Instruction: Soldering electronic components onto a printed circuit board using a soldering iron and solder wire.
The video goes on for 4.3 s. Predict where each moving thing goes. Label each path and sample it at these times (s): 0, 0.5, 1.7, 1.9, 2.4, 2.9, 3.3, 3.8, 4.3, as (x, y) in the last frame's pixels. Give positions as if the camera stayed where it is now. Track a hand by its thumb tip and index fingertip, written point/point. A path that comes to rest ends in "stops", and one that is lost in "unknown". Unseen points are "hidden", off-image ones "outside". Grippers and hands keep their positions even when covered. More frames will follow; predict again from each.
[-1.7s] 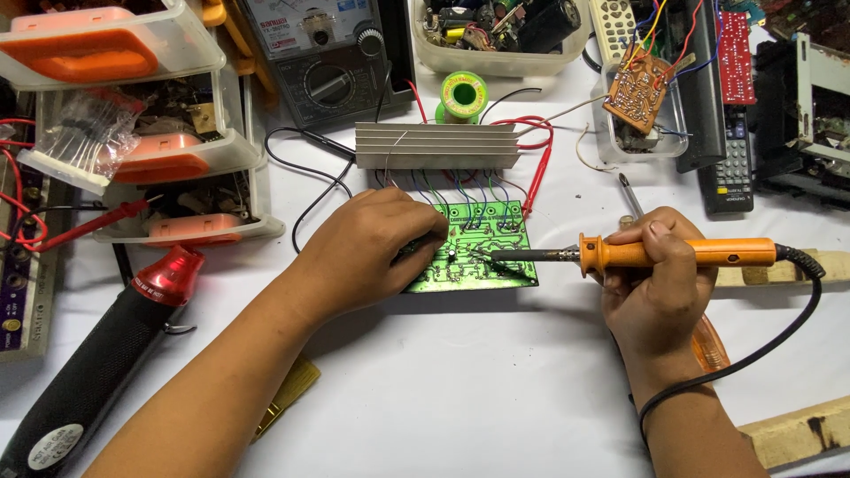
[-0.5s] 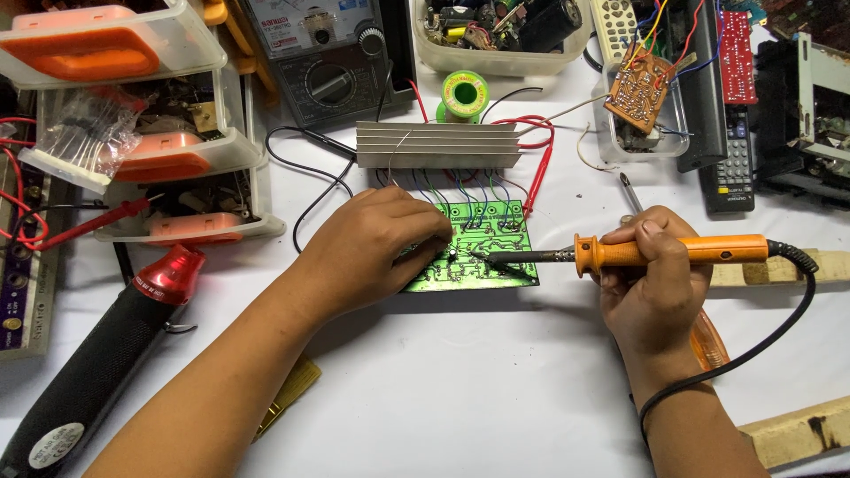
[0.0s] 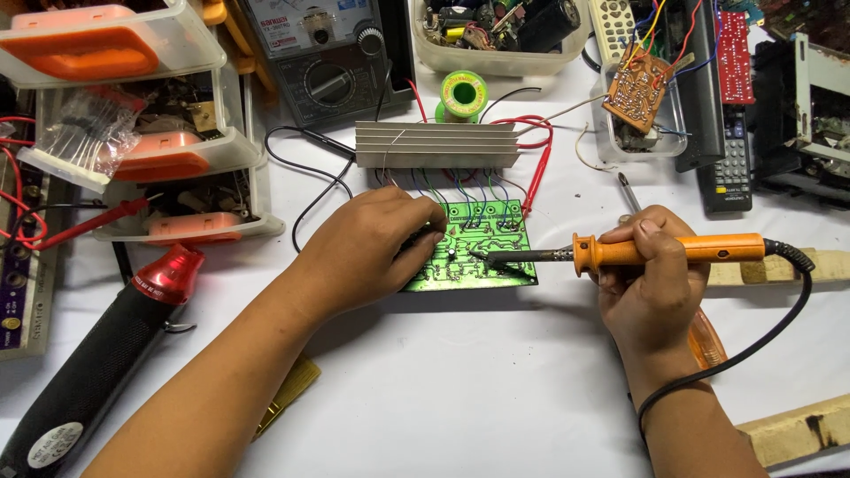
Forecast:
orange-handled soldering iron: (620, 252) (638, 252) (648, 261) (647, 262) (641, 264) stops
thin piece of solder wire: (384, 169) (385, 169) (405, 172) (407, 175) (413, 173) (414, 175) (413, 175) (411, 174) (401, 169)
left hand: (432, 236)/(435, 231) (432, 240)/(435, 234) (453, 249)/(454, 245) (454, 254)/(453, 250) (452, 253)/(459, 250) (455, 254)/(459, 254) (455, 252)/(459, 251) (453, 248)/(461, 242) (447, 233)/(445, 234)
right hand: (645, 228)/(623, 251) (666, 229)/(636, 249) (679, 236)/(655, 258) (677, 237)/(646, 255) (671, 239)/(645, 262) (665, 240)/(647, 261) stops

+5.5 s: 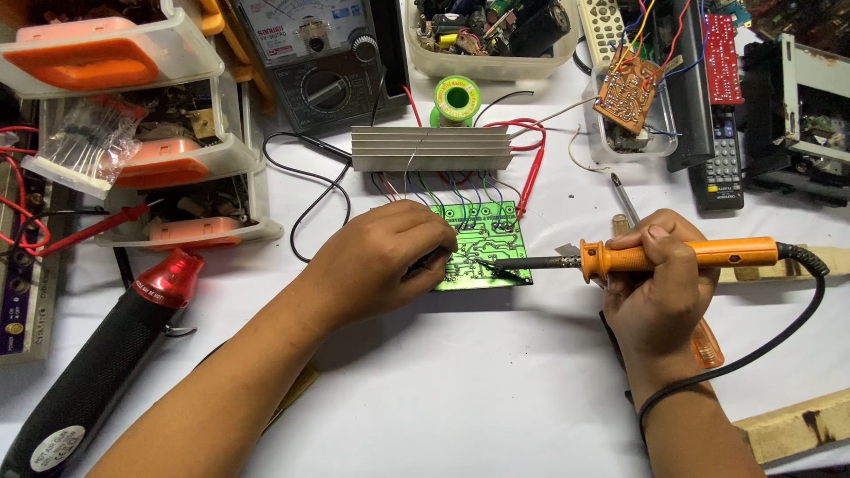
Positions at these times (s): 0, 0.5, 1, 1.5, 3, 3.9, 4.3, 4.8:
right hand: (653, 234)/(632, 258) (653, 234)/(636, 258) (652, 234)/(637, 258) (657, 238)/(647, 250) (649, 235)/(639, 253) (655, 235)/(629, 256) (643, 234)/(623, 258) (644, 232)/(620, 258)

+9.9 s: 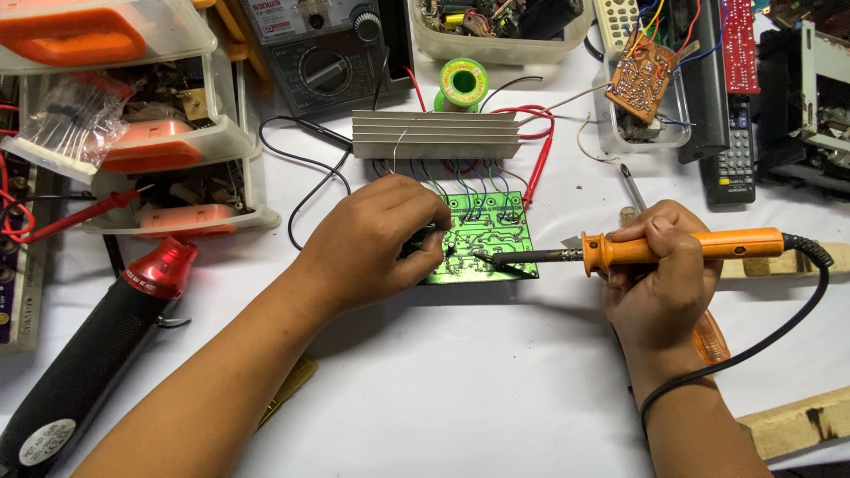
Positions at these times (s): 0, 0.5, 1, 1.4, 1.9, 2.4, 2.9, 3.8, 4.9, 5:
thin piece of solder wire: (394, 158) (393, 156) (400, 151) (381, 129) (373, 130) (362, 125) stops
left hand: (429, 232)/(436, 228) (430, 231)/(436, 227) (441, 232)/(446, 224) (413, 205)/(420, 199) (403, 203)/(407, 199) (393, 192)/(396, 184) (391, 194)/(398, 187) stops

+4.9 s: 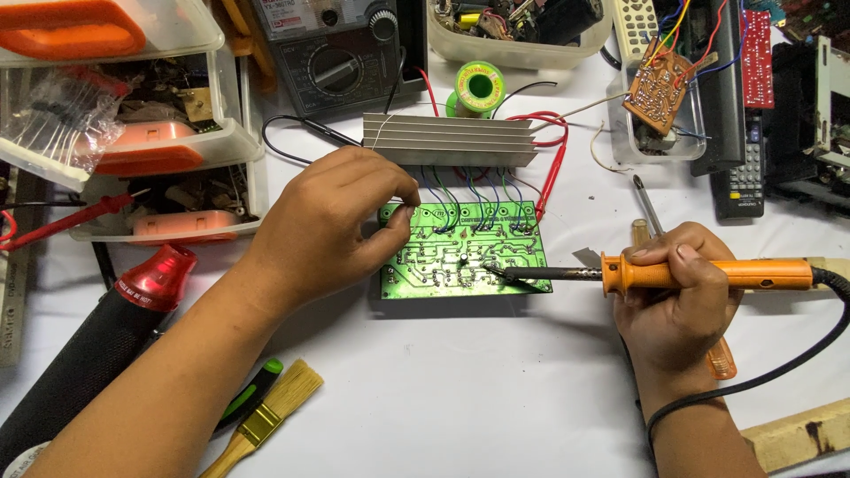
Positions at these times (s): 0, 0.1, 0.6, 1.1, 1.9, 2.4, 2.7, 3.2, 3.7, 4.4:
right hand: (679, 255)/(647, 270) (680, 254)/(648, 269) (682, 263)/(650, 275) (695, 265)/(663, 277) (682, 259)/(652, 271) (682, 254)/(652, 269) (686, 242)/(655, 263) stops

